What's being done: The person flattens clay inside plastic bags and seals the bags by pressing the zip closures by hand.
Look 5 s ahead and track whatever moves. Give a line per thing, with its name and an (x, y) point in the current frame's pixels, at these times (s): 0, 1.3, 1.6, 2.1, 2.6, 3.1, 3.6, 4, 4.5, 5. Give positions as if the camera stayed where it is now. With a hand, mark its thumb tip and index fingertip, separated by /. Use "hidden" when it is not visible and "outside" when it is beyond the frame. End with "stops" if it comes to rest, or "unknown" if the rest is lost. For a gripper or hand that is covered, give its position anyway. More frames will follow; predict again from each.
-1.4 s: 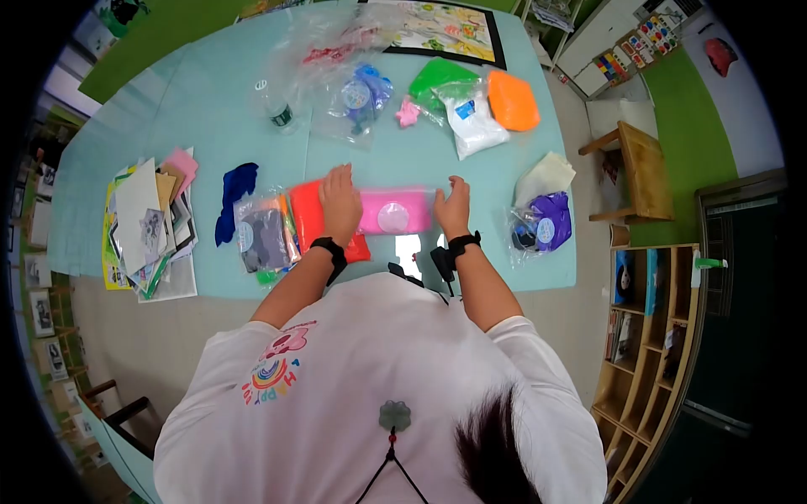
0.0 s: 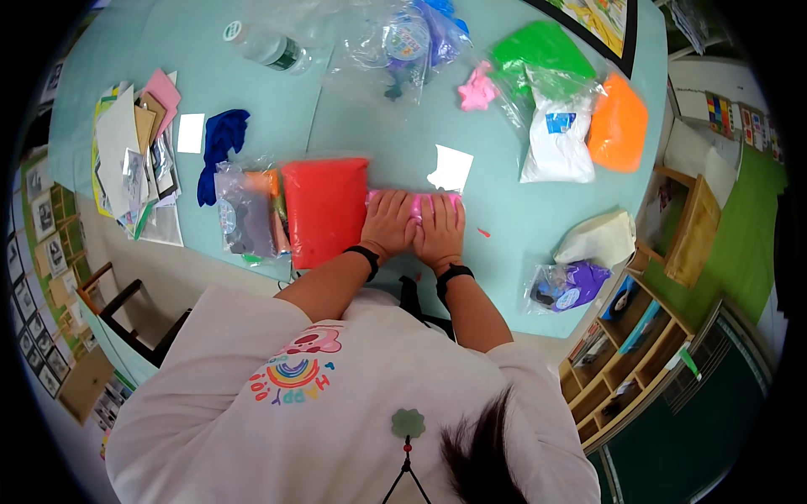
zip bag of pink clay: (414, 210) (415, 208) (415, 207) (411, 250) (411, 255) (414, 291) (422, 291) (411, 288) (422, 273) (430, 291)
left hand: (414, 221)/(409, 194) (413, 219)/(410, 191) (414, 220)/(411, 190) (413, 204)/(408, 203) (415, 209)/(409, 204) (406, 276)/(405, 268) (398, 268)/(397, 262) (387, 264)/(387, 258) (346, 217)/(343, 211) (392, 275)/(404, 251)
right hand: (417, 225)/(423, 198) (417, 223)/(424, 196) (416, 223)/(425, 195) (422, 211)/(427, 208) (422, 215)/(428, 207) (417, 270)/(413, 263) (412, 262)/(411, 260) (429, 270)/(426, 267) (472, 264)/(470, 260) (423, 258)/(419, 248)

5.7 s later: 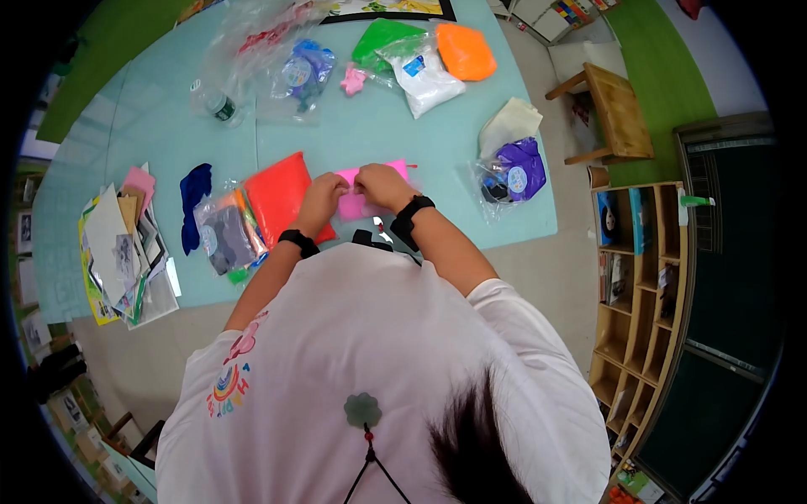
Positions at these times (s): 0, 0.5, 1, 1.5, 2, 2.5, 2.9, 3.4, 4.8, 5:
zip bag of pink clay: (369, 190) (362, 190) (354, 189) (251, 202) (249, 208) stops
zip bag of purple clay: (512, 173) (512, 173) (512, 173) (512, 173) (513, 168) (513, 170) (466, 147) (374, 172) (359, 188) (351, 174)
left hand: (345, 189)/(344, 186) (326, 189)/(326, 178) (325, 199)/(319, 185) (227, 226)/(230, 216) (247, 238)/(225, 231) (265, 220)/(251, 197) (287, 192)/(271, 158) (330, 170)/(308, 133) (325, 151)/(332, 159) (305, 137)/(318, 142)
right hand: (361, 190)/(362, 190) (396, 181)/(404, 174) (367, 174)/(372, 167) (282, 156)/(290, 149) (504, 172)/(522, 173) (500, 191)/(501, 195) (495, 133)/(490, 133) (383, 153)/(375, 149) (368, 130)/(369, 137) (366, 127)/(368, 147)

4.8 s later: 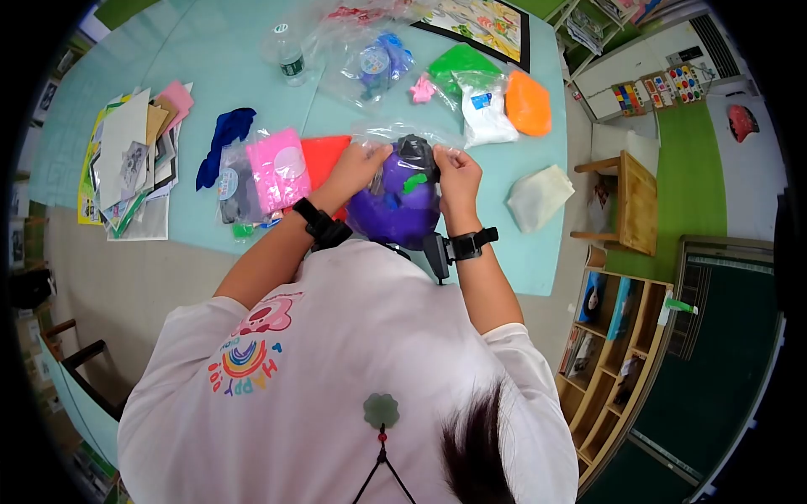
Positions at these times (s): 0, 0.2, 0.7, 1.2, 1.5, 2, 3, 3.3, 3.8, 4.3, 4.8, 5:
zip bag of purple clay: (398, 193) (398, 176) (407, 170) (405, 177) (400, 193) (410, 177) (412, 167) (406, 171) (411, 162) (407, 169) (404, 178) (402, 180)
left hand: (388, 147)/(388, 156) (378, 126)/(384, 136) (401, 159)/(392, 145) (395, 199)/(392, 165) (372, 195)/(365, 166) (401, 195)/(402, 170) (404, 183)/(403, 162) (390, 195)/(389, 171) (401, 186)/(401, 163) (402, 185)/(402, 162) (398, 214)/(401, 190) (393, 218)/(394, 194)
right hand: (437, 145)/(434, 151) (439, 142)/(431, 160) (462, 136)/(443, 154) (414, 195)/(431, 182) (425, 213)/(443, 195) (405, 198)/(414, 177) (405, 179)/(413, 158) unknown

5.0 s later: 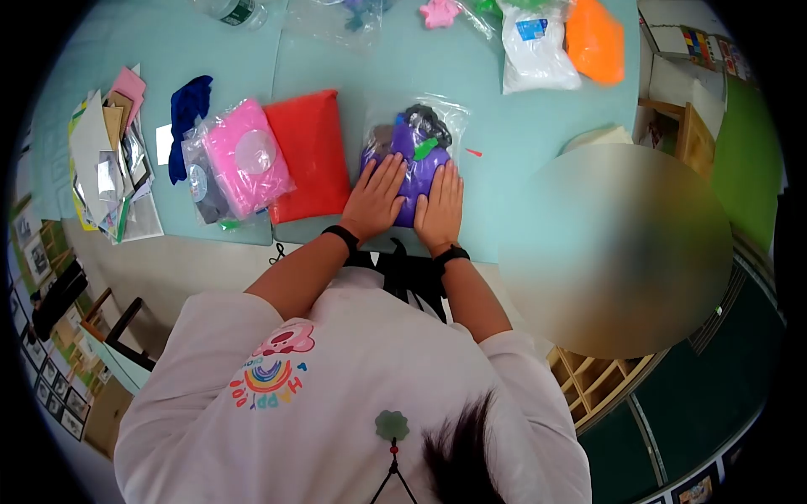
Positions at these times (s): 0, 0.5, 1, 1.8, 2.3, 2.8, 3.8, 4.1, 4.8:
zip bag of purple clay: (406, 166) (406, 166) (410, 166) (404, 168) (406, 179) (408, 227) (393, 232) (409, 225) (398, 238)
left hand: (402, 197)/(402, 164) (416, 188)/(420, 156) (399, 190)/(398, 161) (395, 148)/(379, 114) (379, 107)/(378, 107) (372, 198)/(375, 195) (393, 227)/(403, 202) (399, 212)/(405, 193) (385, 199)/(392, 199)
right hand: (422, 195)/(442, 166) (419, 189)/(439, 159) (403, 175)/(419, 144) (418, 144)/(434, 114) (436, 117)/(438, 116) (444, 212)/(452, 213) (404, 229)/(416, 223) (425, 211)/(445, 209) (446, 219)/(451, 215)

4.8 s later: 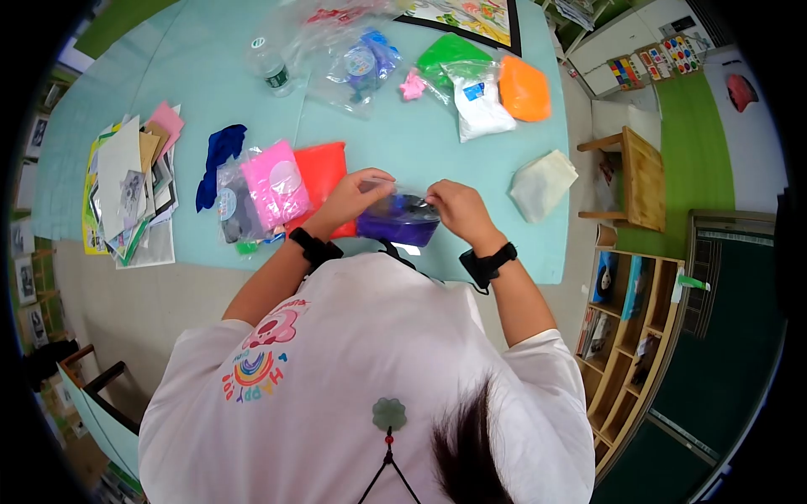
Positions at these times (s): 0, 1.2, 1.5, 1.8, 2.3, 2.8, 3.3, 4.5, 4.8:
zip bag of purple clay: (398, 217) (391, 223) (389, 224) (390, 225) (389, 224) (383, 223) stops
left hand: (389, 184)/(393, 189) (369, 191)/(372, 190) (367, 194)/(368, 191) (370, 193)/(370, 188) (365, 193)/(365, 190) (365, 197)/(364, 192) stops
right hand: (430, 197)/(433, 196) (384, 192)/(384, 188) (378, 196)/(376, 193) (383, 193)/(381, 190) (381, 194)/(381, 187) (384, 192)/(383, 188) (381, 201)/(384, 197) (382, 199)/(382, 194) (372, 198)/(371, 197)

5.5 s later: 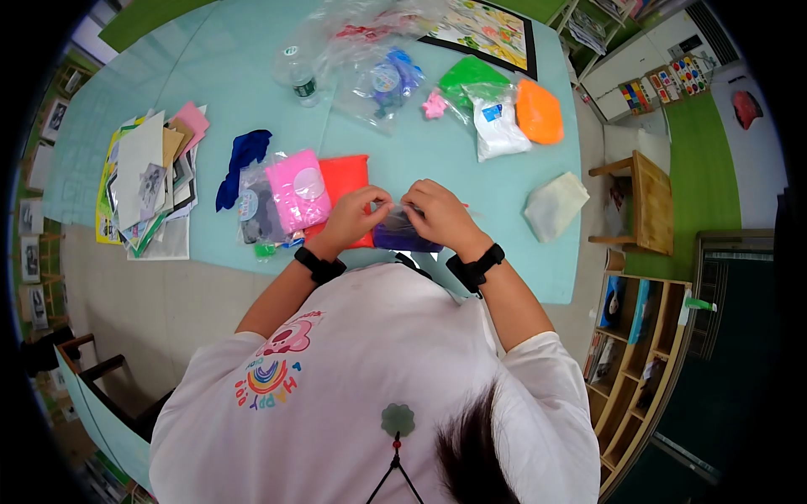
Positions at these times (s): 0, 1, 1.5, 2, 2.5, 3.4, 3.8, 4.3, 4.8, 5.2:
left hand: (389, 208)/(386, 203) (392, 213)/(391, 207) (393, 214)/(390, 208) (399, 211)/(399, 206) (398, 215)/(397, 209) (400, 212)/(400, 207) (398, 215)/(398, 211) (403, 217)/(402, 211) stops
right hand: (409, 210)/(408, 203) (415, 209)/(413, 207) (424, 208)/(420, 207) (414, 208)/(413, 204) (413, 211)/(412, 207) (417, 212)/(416, 209) (417, 214)/(414, 212) (425, 211)/(424, 208) (422, 215)/(422, 212) (430, 214)/(429, 212)

